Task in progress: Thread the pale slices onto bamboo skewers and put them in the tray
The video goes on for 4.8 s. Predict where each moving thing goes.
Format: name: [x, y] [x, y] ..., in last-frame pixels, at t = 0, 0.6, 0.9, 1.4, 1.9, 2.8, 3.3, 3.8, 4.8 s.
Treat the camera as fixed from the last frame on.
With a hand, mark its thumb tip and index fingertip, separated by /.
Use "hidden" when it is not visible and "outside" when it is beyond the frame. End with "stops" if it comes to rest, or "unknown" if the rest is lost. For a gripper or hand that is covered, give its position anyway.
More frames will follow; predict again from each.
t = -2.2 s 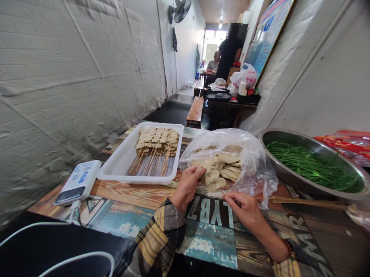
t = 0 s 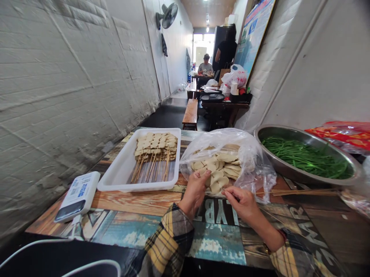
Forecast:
bamboo skewer: [215, 185] [216, 176] [217, 177] [217, 176] [215, 180] stops
left hand: [213, 170]/[214, 173] [196, 164]/[197, 163] [197, 169]/[197, 165] [200, 167]/[200, 166] [203, 163]/[202, 163] [206, 165]/[204, 162] [205, 166]/[202, 164] [209, 166]/[206, 166] [204, 167]/[202, 166]
right hand: [226, 192]/[224, 199] [237, 183]/[233, 186] [237, 182]/[233, 186] [236, 184]/[231, 187] [235, 191]/[230, 194] [234, 194]/[229, 196] [233, 194]/[228, 196] [232, 193]/[227, 195] [234, 195]/[230, 194]

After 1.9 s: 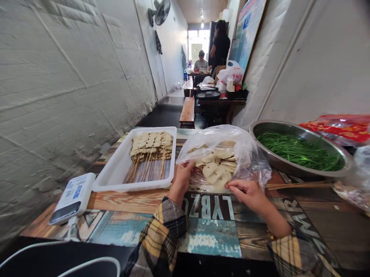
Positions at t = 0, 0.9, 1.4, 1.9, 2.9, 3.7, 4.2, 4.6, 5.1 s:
right hand: [231, 186]/[226, 189] [230, 189]/[225, 192] [229, 189]/[224, 192] [228, 188]/[223, 190] [230, 190]/[226, 189] [228, 190]/[225, 191] [227, 190]/[223, 192] stops

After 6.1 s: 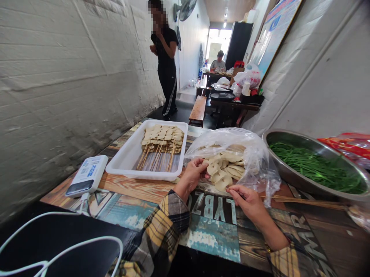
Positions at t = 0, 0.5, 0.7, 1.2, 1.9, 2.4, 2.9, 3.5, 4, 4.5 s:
left hand: [212, 163]/[208, 164] [210, 160]/[210, 161] [212, 164]/[211, 165] [213, 164]/[212, 166] [216, 165]/[217, 163] [213, 162]/[211, 160] [226, 173]/[222, 162] [223, 172]/[219, 161] [210, 160]/[208, 161] [205, 162]/[204, 163]
right hand: [230, 191]/[226, 194] [229, 192]/[226, 196] [228, 192]/[224, 196] [228, 192]/[225, 198] [230, 188]/[226, 192] [227, 188]/[224, 193] [226, 181]/[224, 187] [225, 184]/[224, 191] [225, 188]/[225, 196] [225, 194]/[222, 197]

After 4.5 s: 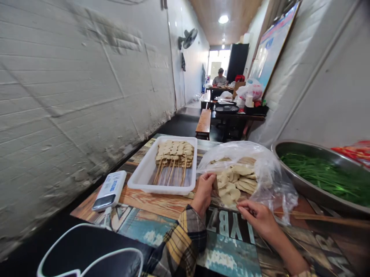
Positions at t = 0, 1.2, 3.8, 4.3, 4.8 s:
bamboo skewer: [226, 193] [211, 186] hidden hidden hidden
right hand: [240, 208]/[237, 211] [191, 162]/[192, 167] [185, 160]/[182, 161] [181, 161]/[181, 163] [205, 173]/[201, 172]

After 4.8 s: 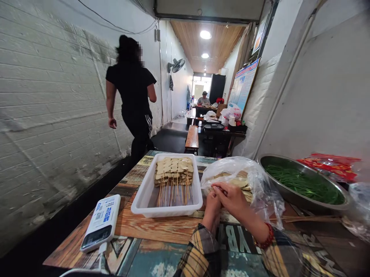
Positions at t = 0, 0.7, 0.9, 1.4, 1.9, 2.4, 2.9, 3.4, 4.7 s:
bamboo skewer: hidden [234, 204] [241, 202] [255, 213] [255, 219] [242, 232] [243, 237] [250, 238] [266, 224]
left hand: [225, 188]/[225, 191] [226, 189]/[224, 192] [228, 190]/[226, 193] [239, 202]/[233, 200] [240, 216]/[237, 214] [238, 233]/[235, 227] [235, 229]/[232, 236] [232, 224]/[228, 233] unknown
right hand: [215, 188]/[210, 188] [270, 231]/[265, 216] [275, 226]/[268, 215] [282, 224]/[277, 214] [277, 230]/[271, 227] [259, 247]/[246, 238] [260, 251]/[246, 242] [278, 252]/[265, 243] [249, 193]/[248, 197]

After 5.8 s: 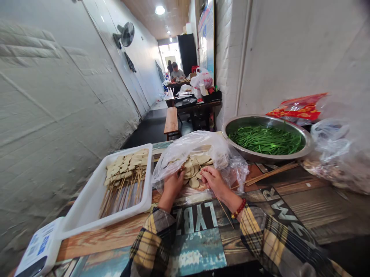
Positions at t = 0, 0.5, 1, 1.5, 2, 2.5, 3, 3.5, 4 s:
bamboo skewer: [215, 193] [212, 193] [218, 193] [219, 192] [219, 200] [218, 203] stops
pale oval slice: hidden hidden [199, 159] [196, 161] [187, 177] [190, 177] [193, 178] stops
left hand: [182, 172]/[183, 167] [181, 171]/[182, 166] [200, 161]/[198, 155] [194, 164]/[194, 160] [181, 179]/[181, 173] [187, 185]/[190, 179] [189, 182]/[193, 177] [186, 179]/[184, 180] [191, 180]/[190, 177]
right hand: [202, 174]/[201, 176] [200, 175]/[199, 177] [212, 164]/[211, 167] [212, 165]/[210, 167] [203, 176]/[199, 174] [201, 177]/[196, 175] [200, 177]/[195, 175] [200, 177]/[196, 176] [196, 180]/[195, 182]

